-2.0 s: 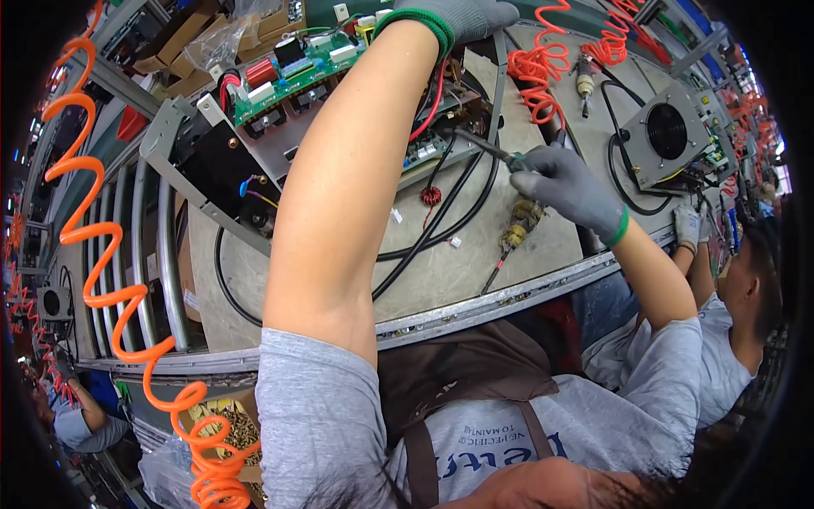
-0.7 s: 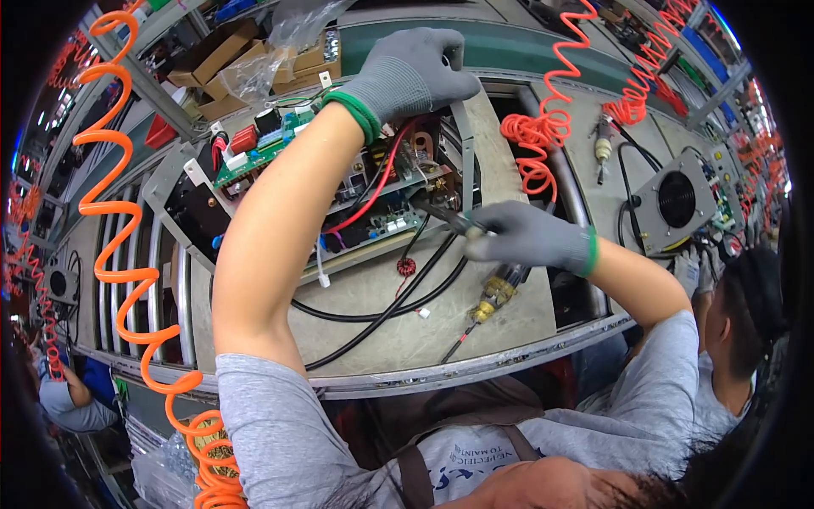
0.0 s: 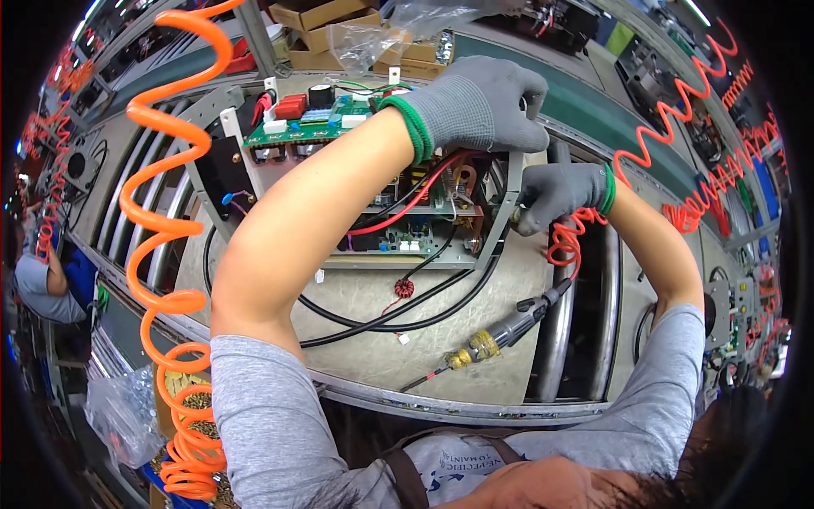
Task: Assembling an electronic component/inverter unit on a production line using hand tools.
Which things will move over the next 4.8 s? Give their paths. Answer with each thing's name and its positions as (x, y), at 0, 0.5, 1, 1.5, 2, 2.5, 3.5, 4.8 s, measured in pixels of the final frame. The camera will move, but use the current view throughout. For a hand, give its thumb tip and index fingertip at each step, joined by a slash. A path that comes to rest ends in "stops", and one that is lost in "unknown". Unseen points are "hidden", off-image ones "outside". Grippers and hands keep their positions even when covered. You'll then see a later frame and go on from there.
right hand: (526, 237)/(522, 232) (521, 222)/(494, 210) (499, 215)/(483, 201) (493, 224)/(476, 207) (497, 229)/(481, 201) (497, 223)/(488, 203) (507, 227)/(501, 211) (512, 226)/(507, 211)

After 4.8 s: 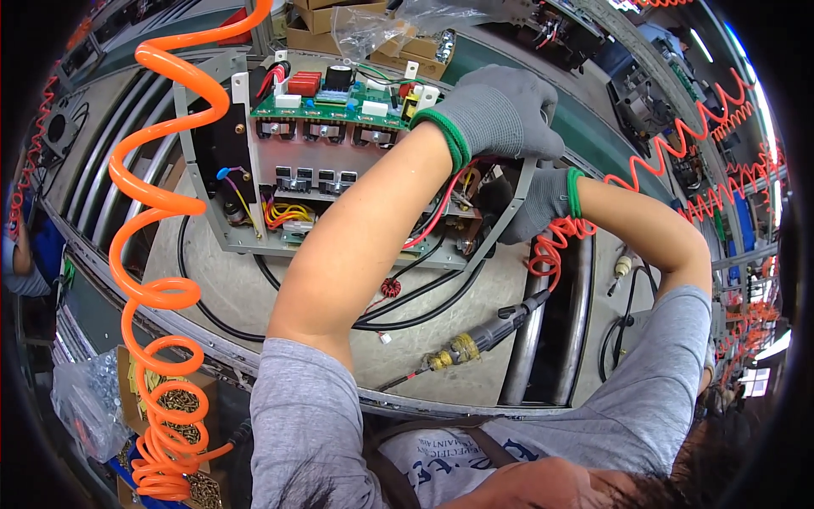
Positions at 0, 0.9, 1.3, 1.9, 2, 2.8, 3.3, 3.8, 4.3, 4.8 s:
green-handled needle-nose pliers: hidden hidden hidden hidden hidden hidden hidden (515, 229) (527, 241) (459, 262)
open inverter welder unit: (350, 165) (355, 161) (358, 158) (352, 157) (353, 156) (358, 157) (354, 157) (358, 149) (349, 159) (349, 169)
left hand: (549, 151)/(529, 124) (551, 152)/(536, 125) (549, 143)/(531, 119) (550, 144)/(525, 120) (549, 146)/(524, 120) (544, 145)/(523, 120) (549, 155)/(526, 129) (540, 131)/(513, 112) (527, 133)/(505, 111) (543, 159)/(524, 133)
right hand: (500, 234)/(495, 218) (506, 235)/(487, 219) (502, 213)/(495, 202) (487, 230)/(489, 214) (484, 228)/(486, 214) (482, 224)/(483, 211) (483, 228)/(488, 213) (512, 256)/(511, 245) (533, 273)/(535, 263) (442, 311)/(451, 302)

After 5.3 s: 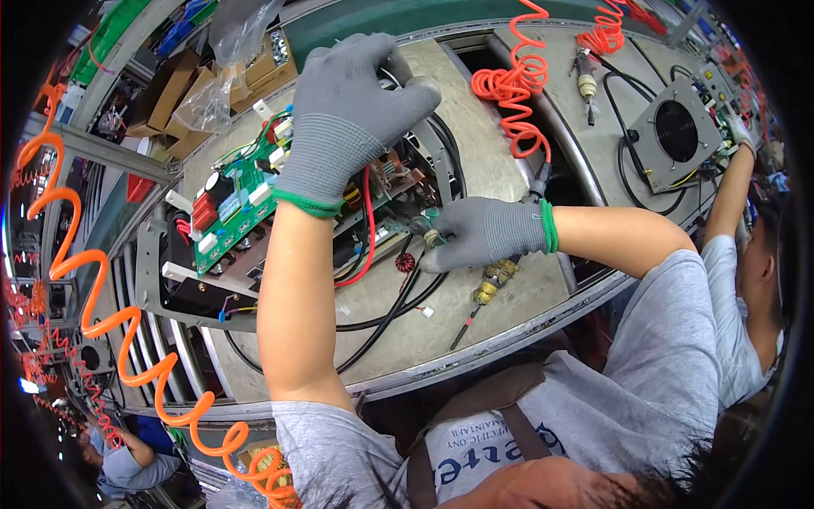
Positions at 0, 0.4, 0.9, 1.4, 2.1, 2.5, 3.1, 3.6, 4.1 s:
green-handled needle-nose pliers: (424, 224) (425, 222) (421, 226) (421, 222) (427, 228) (420, 225) (421, 231) (449, 258) (427, 282)
left hand: (423, 88)/(388, 77) (415, 83)/(385, 75) (426, 88)/(392, 75) (425, 89)/(391, 78) (418, 79)/(387, 69) (428, 83)/(395, 76) (428, 84)/(397, 80) (399, 46)/(369, 49) (380, 10)/(366, 19)
right hand: (427, 265)/(449, 247) (432, 266)/(457, 247) (425, 269)/(454, 250) (425, 260)/(444, 255) (434, 269)/(438, 254) (425, 266)/(436, 248) (430, 272)/(436, 256) (469, 285)/(470, 268) (391, 224)/(380, 192)

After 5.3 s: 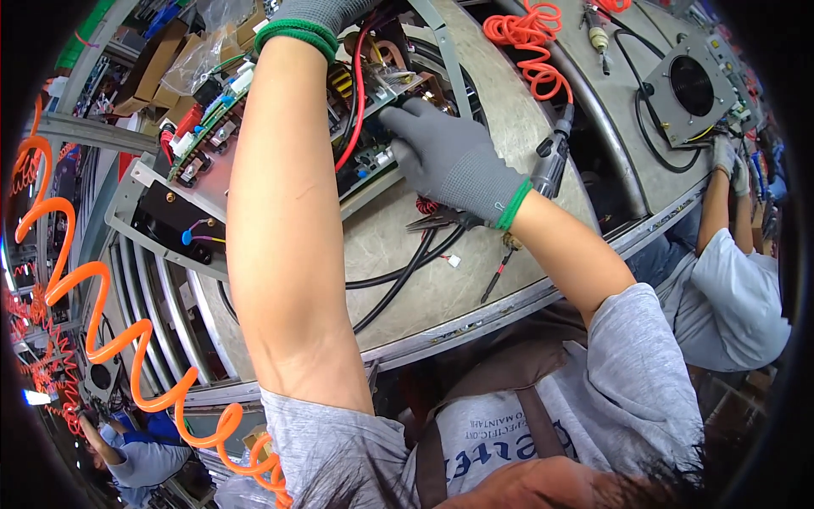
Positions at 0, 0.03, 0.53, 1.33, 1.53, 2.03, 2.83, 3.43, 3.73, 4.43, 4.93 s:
open inverter welder unit: (290, 137) (291, 138) (296, 133) (295, 138) (298, 138) (299, 164) (296, 158) (296, 158) (302, 154) (298, 154) (292, 128)
left hand: outside outside outside outside outside (469, 40)/(438, 28) (495, 238)/(482, 215) (499, 232)/(484, 212) (507, 248)/(494, 231) (252, 231)/(242, 287) (217, 154)/(185, 228)
right hand: (399, 148)/(395, 122) (399, 145)/(394, 119) (401, 143)/(396, 119) (399, 141)/(387, 133) (396, 141)/(387, 133) (531, 191)/(510, 166) (526, 166)/(506, 157) (507, 173)/(484, 154) (483, 134)/(468, 98) (468, 139)/(451, 121) (445, 121)/(443, 111)

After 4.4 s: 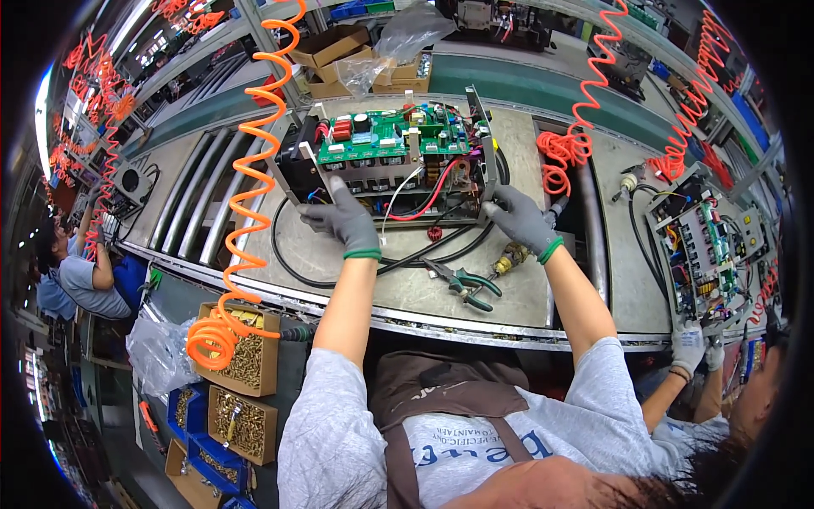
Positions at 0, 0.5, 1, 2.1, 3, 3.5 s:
green-handled needle-nose pliers: (459, 281) (459, 281) (459, 281) (417, 293) (485, 244) (469, 193)
open inverter welder unit: (385, 163) (392, 145) (395, 157) (355, 171) (290, 239) (293, 220)
gray pneumatic screwdriver with yellow tape: (519, 249) (519, 249) (519, 249) (519, 249) (519, 249) (479, 200)
left hand: (333, 178)/(297, 209) (346, 124)/(293, 150) (343, 109)/(313, 110) (402, 234)/(377, 241) (291, 286)/(288, 275) (311, 238)/(298, 233)
right hand: (488, 209)/(486, 194) (476, 184)/(480, 180) (438, 205)/(447, 205) (433, 313)/(435, 300) (502, 265)/(494, 243) (468, 201)/(463, 182)

